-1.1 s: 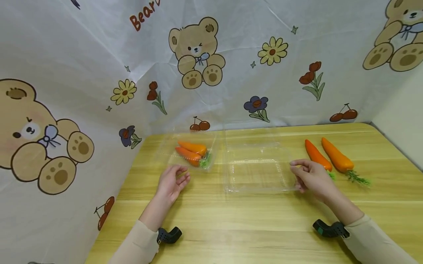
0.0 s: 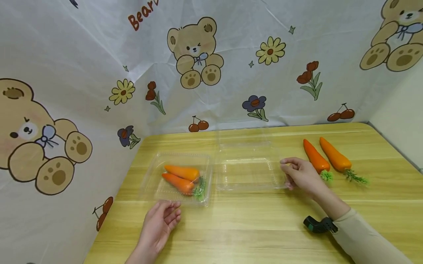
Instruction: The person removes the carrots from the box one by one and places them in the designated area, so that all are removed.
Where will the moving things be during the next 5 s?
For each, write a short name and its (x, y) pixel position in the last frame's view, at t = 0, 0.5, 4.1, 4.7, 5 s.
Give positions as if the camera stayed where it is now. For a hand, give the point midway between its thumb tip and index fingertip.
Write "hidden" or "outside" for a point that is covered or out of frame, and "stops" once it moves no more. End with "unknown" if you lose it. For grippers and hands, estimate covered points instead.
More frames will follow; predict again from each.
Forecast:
clear plastic clamshell box: (178, 179) (176, 194) hidden (219, 222) (226, 221)
empty clear plastic clamshell box: (249, 158) (247, 158) (200, 164) (187, 161) (186, 164)
light orange carrot: (183, 172) (180, 185) hidden (218, 207) (223, 206)
red-orange carrot: (179, 183) (177, 197) hidden (215, 221) (221, 220)
left hand: (174, 204) (174, 223) unknown
right hand: (285, 164) (283, 163) (229, 169) (219, 169) (227, 172)

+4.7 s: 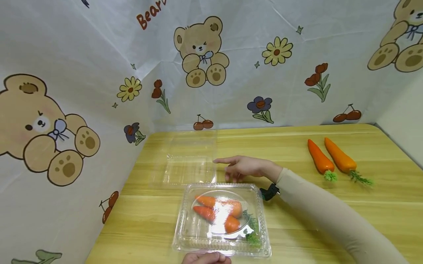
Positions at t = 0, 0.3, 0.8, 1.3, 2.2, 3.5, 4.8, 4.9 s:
clear plastic clamshell box: (221, 219) (228, 218) (244, 224) (260, 220) (261, 204) (261, 186) (258, 184) (258, 184)
light orange carrot: (220, 204) (225, 203) (242, 209) (258, 206) (254, 192) (253, 178) (249, 175) (249, 175)
red-orange carrot: (217, 218) (222, 216) (240, 223) (254, 219) (252, 206) (253, 190) (249, 187) (249, 187)
left hand: (228, 258) (234, 258) (247, 263) (248, 257) (220, 219) (225, 204) (224, 201) (224, 200)
right hand: (223, 167) (230, 170) (260, 185) (281, 190) (287, 171) (311, 206) (303, 212) (302, 211)

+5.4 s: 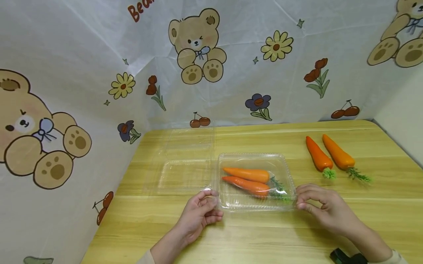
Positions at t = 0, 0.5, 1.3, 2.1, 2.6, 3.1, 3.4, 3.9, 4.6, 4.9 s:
clear plastic clamshell box: (256, 183) (256, 183) (256, 180) (254, 175) (254, 170) (254, 165) stops
right hand: (303, 210) (302, 209) (308, 187) (301, 153) (294, 142) (286, 139) (283, 143) (280, 147) (285, 143) (287, 141)

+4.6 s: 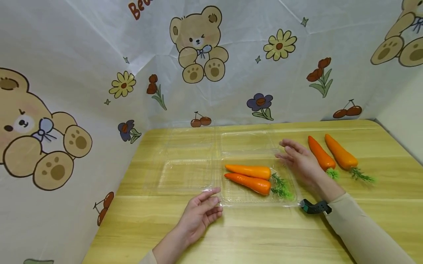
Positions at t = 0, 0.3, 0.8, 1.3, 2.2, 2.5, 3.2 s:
right hand: (287, 144) (290, 142) (283, 133) (262, 146) (252, 167) (252, 171) (252, 171)

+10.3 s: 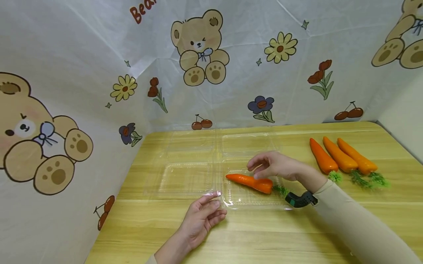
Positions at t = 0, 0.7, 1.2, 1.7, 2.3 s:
red-orange carrot: (251, 183) (251, 182) (251, 181) (250, 173) (257, 160)
right hand: (254, 174) (254, 182) (255, 182) (256, 174) (263, 161)

